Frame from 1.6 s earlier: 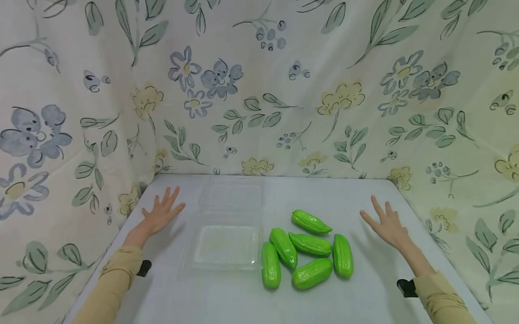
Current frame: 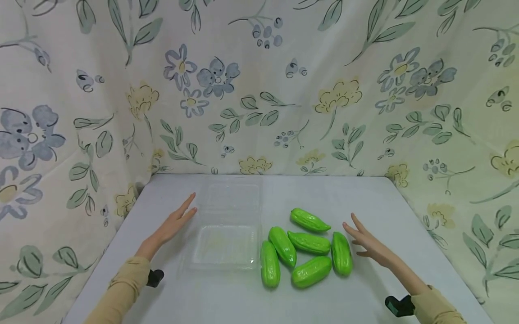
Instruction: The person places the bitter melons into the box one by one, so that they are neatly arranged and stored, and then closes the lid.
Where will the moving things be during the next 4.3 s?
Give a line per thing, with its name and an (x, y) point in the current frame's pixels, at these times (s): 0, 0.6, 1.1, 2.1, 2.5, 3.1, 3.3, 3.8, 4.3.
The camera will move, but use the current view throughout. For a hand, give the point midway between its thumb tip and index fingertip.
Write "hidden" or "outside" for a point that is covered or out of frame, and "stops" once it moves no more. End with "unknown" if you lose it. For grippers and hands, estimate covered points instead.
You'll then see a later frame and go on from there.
green bitter melon: (342, 254) (342, 254) (342, 254) (341, 254) (341, 253) (342, 250) (342, 247) (341, 241) (337, 237)
left hand: (193, 200) (201, 207) (203, 212) stops
right hand: (350, 222) (344, 229) (341, 234) (340, 241) (341, 242) (342, 238) (343, 235) (342, 228) (340, 223)

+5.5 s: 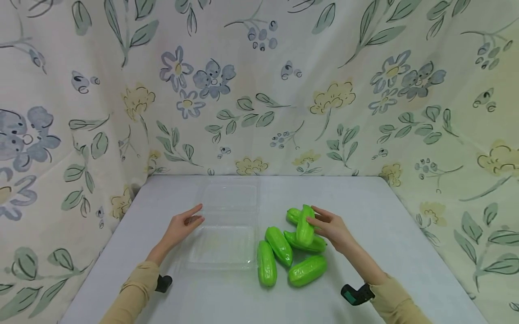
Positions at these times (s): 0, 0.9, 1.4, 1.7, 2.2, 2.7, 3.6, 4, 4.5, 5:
green bitter melon: (306, 226) (274, 223) (257, 224) (248, 227) (233, 232) (222, 235) (206, 241) (202, 241) (198, 243) (198, 244)
right hand: (310, 214) (278, 210) (261, 211) (251, 214) (236, 220) (224, 223) (209, 229) (206, 229) (203, 233) (202, 233)

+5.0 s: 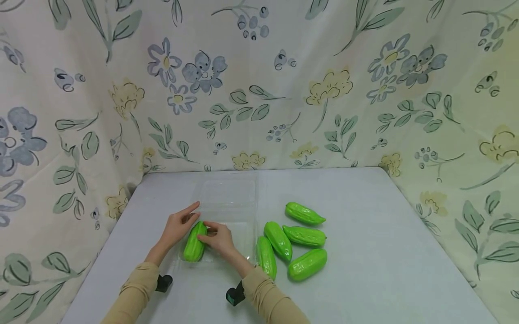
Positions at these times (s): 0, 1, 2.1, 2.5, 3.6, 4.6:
right hand: (199, 231) (199, 230) (202, 230) (205, 228) (210, 222) (248, 209)

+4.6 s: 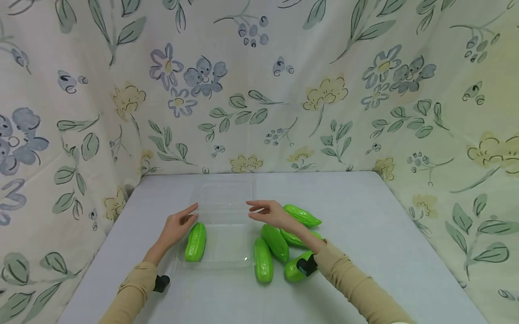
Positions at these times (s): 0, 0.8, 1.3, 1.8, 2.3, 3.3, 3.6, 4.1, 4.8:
green bitter melon: (302, 215) (302, 215) (302, 215) (302, 215) (300, 215) (300, 215) (300, 215) (299, 212) (297, 204)
right hand: (247, 210) (281, 197) (297, 198) (297, 209) (298, 213) (299, 212) (298, 211) (298, 207) (297, 199)

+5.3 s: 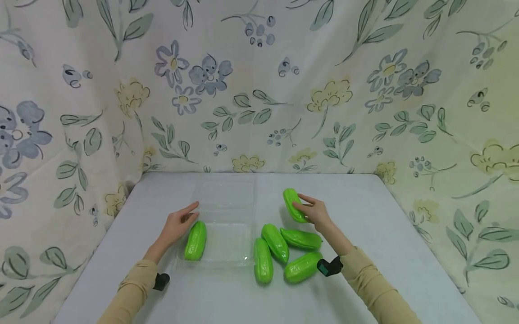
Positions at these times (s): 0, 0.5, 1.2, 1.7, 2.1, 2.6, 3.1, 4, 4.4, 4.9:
green bitter melon: (295, 206) (289, 207) (274, 212) (260, 216) (253, 219) (246, 222) (240, 224) (228, 228) (226, 232) (221, 234)
right hand: (296, 199) (290, 200) (274, 205) (261, 208) (254, 211) (247, 215) (240, 216) (228, 221) (226, 224) (221, 226)

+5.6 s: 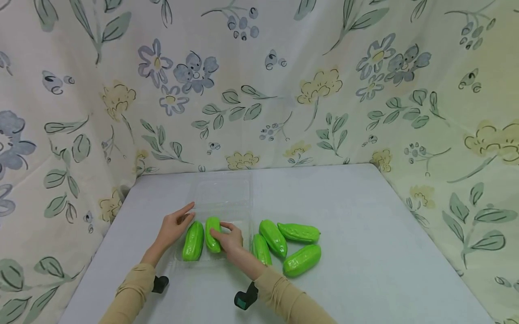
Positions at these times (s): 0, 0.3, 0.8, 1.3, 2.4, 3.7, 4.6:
right hand: (213, 228) (212, 229) (209, 230) (209, 234) (207, 236) (208, 238) (211, 233)

